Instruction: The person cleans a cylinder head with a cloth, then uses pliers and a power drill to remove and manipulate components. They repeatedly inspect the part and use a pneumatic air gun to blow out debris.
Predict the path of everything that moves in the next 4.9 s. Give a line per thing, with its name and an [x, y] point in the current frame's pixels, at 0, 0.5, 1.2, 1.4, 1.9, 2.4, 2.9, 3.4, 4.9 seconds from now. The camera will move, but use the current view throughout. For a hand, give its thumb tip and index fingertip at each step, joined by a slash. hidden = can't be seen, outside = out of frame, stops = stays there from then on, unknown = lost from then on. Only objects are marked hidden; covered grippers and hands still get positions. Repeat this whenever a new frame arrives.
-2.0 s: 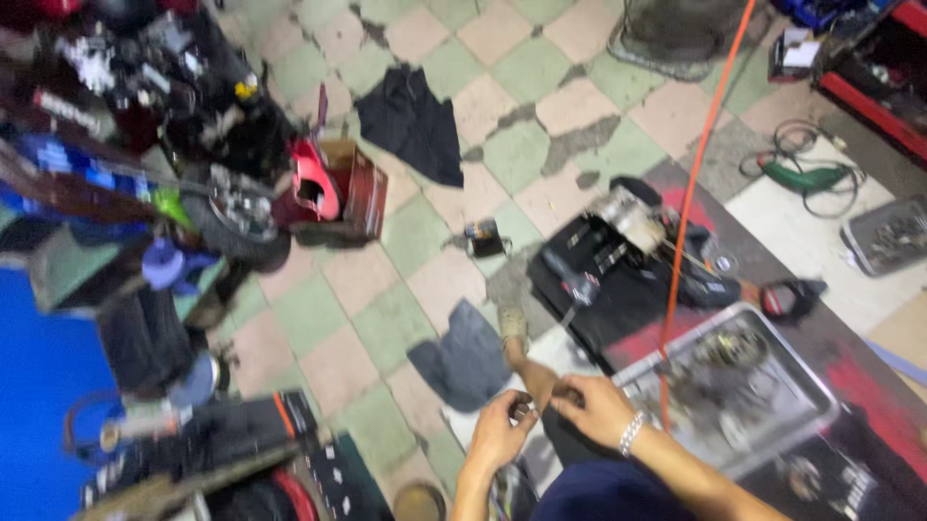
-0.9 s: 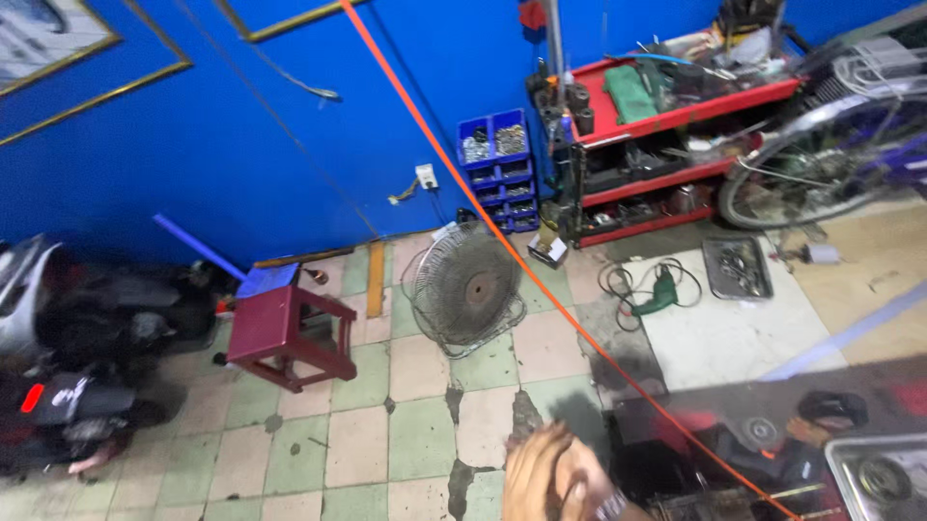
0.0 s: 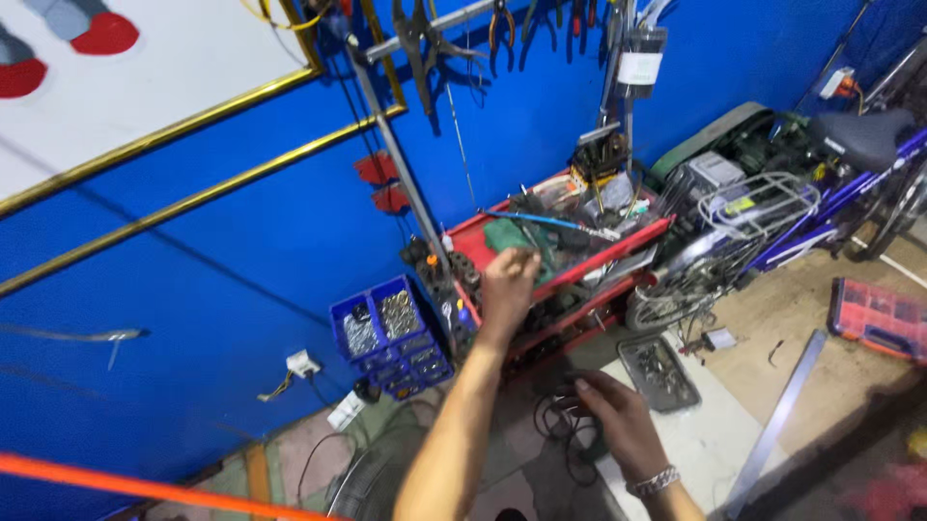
orange-handled needle-nose pliers: [501, 23] [564, 34] [596, 242] outside outside outside outside hidden outside
left hand: [535, 260]/[536, 259] [557, 71]/[540, 61] [516, 250]/[508, 269] outside outside outside outside unknown
right hand: [583, 387]/[574, 376] [599, 415]/[595, 403] [574, 520]/[558, 505] outside outside outside outside unknown

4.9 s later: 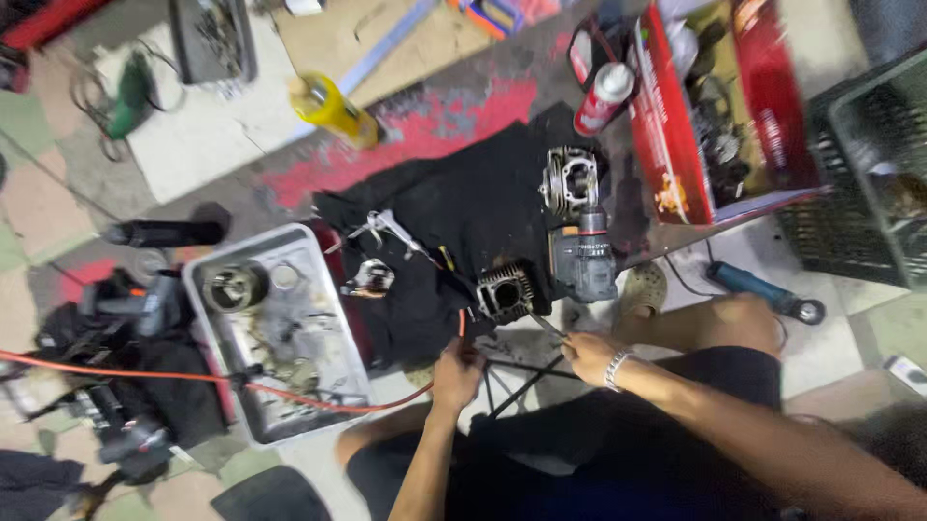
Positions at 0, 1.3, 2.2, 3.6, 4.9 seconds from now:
orange-handled needle-nose pliers: [556, 333] [608, 270] [591, 289] [556, 264] [555, 265]
finned metal engine cylinder block: [504, 292] [559, 266] [527, 262] stops
left hand: [481, 361]/[472, 351] [553, 291]/[552, 228] [516, 291]/[498, 243] [553, 275]/[556, 267] [540, 277]/[498, 269]
right hand: [561, 350]/[565, 348] [614, 284]/[623, 285] [600, 299]/[608, 295] [563, 273]/[572, 251] [567, 269]/[579, 255]

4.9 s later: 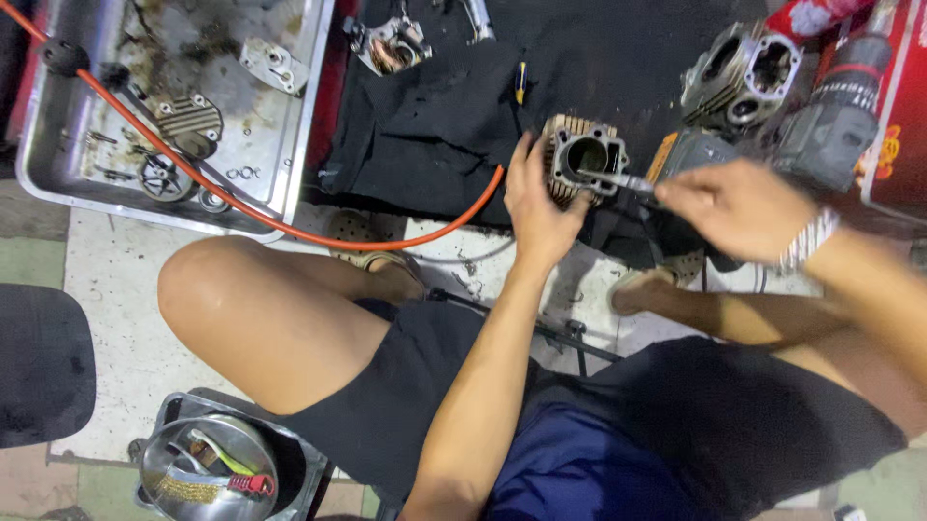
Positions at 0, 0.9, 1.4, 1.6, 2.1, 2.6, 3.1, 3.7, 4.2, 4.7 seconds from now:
orange-handled needle-nose pliers: [634, 184] [590, 206] [542, 218] [543, 219] [528, 221] [545, 241] [574, 266] [584, 252] [599, 250] [601, 258]
finned metal engine cylinder block: [584, 159] [575, 173] [575, 173] [575, 173] [575, 173] [575, 173] [586, 169] [579, 176] [582, 159] [592, 181]
left hand: [587, 196]/[543, 141] [543, 173]/[545, 165] [320, 157]/[330, 150] [306, 163]/[319, 158] [248, 176]/[259, 172] [296, 123]/[324, 133] [569, 216]/[596, 114] [555, 214]/[579, 125] [566, 158]/[577, 153] [531, 159]/[619, 174]
right hand: [664, 193]/[673, 192] [604, 228]/[597, 240] [559, 236]/[550, 248] [561, 238]/[553, 246] [546, 242]/[542, 258] [562, 258]/[555, 255] [582, 274]/[578, 273] [594, 264]/[592, 273] [604, 259]/[603, 264] [600, 260]/[604, 275]

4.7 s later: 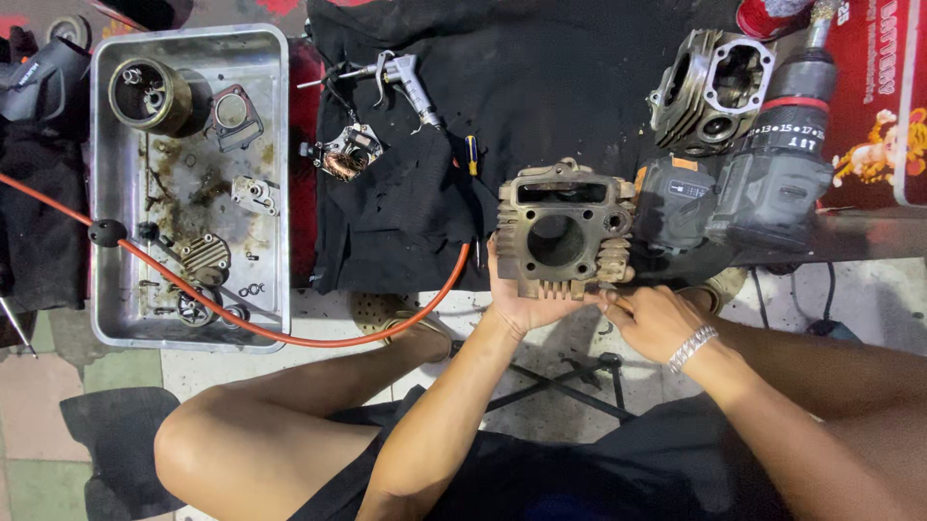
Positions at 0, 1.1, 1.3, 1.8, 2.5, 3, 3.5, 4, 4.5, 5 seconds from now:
orange-handled needle-nose pliers: [605, 300] [618, 220] [605, 218] [602, 225] [602, 233] [615, 222] [612, 235] [601, 252] [596, 260] [597, 259]
finned metal engine cylinder block: [562, 234] [544, 222] [538, 227] [552, 216] [548, 216] [539, 220] stops
left hand: [487, 229]/[589, 223] [490, 227]/[566, 221] [490, 242]/[551, 245] [577, 241]/[573, 226] [578, 242]/[583, 225] [547, 332]/[568, 304] [566, 286]/[552, 279] [566, 283]/[552, 280] [563, 306]/[549, 299] [514, 341]/[516, 334]
right hand: [600, 306]/[615, 315] [595, 246]/[607, 246] [578, 252]/[601, 239] [578, 253]/[596, 255] [574, 256]/[595, 256] [608, 244]/[612, 241] [610, 252]/[603, 254] [600, 258]/[590, 261] stops

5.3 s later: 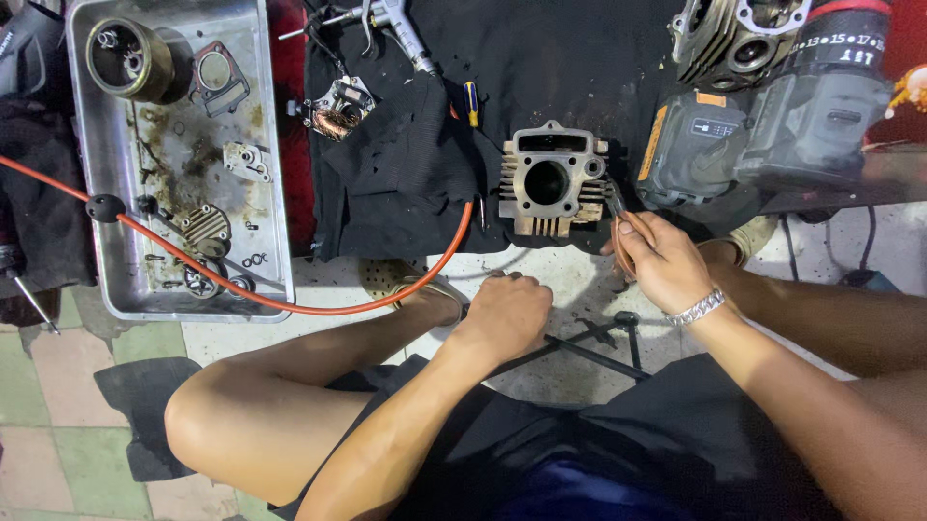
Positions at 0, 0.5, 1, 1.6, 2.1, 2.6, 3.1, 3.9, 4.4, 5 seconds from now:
orange-handled needle-nose pliers: [621, 220] [620, 220] [619, 220] [619, 220] [619, 220] [621, 192] [615, 180] [628, 179] stops
gray cordless power drill with red ring: [789, 119] [789, 119] [789, 119] [789, 119] [789, 119] [789, 119] [789, 119] [855, 135] [655, 326] [654, 332]
left hand: [534, 318]/[531, 311] [558, 288]/[553, 251] [538, 305]/[535, 278] [542, 314]/[546, 295] [547, 322]/[542, 301] [551, 327]/[546, 295] [551, 320]/[552, 295] [606, 316]/[582, 284] [625, 275]/[632, 271] [628, 279]/[636, 276]
right hand: [621, 224]/[611, 230] [619, 226]/[610, 233] [619, 226]/[610, 231] [618, 225]/[610, 231] [618, 226]/[611, 234] [626, 205]/[626, 180] [627, 203]/[634, 181] [762, 167]/[769, 159] [651, 335]/[659, 295] [652, 340]/[665, 299]

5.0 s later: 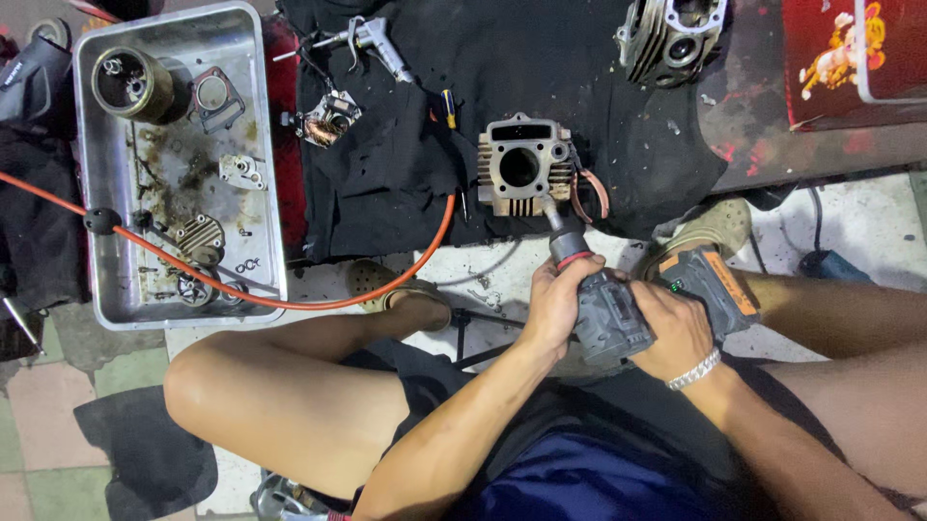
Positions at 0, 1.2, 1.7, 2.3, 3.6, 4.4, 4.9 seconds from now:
gray cordless power drill with red ring: [616, 305] [614, 304] [614, 305] [630, 295] [610, 308] [584, 305] [583, 301]
left hand: [591, 262]/[599, 262] [594, 257]/[598, 258] [592, 256]/[599, 257] [611, 245]/[611, 250] [588, 264]/[590, 264] [561, 261]/[566, 260] [561, 259]/[564, 258]
right hand: [619, 323]/[627, 283] [619, 322]/[623, 276] [618, 322]/[624, 276] [624, 319]/[640, 271] [612, 326]/[620, 279] [593, 324]/[598, 275] [591, 321]/[595, 271]

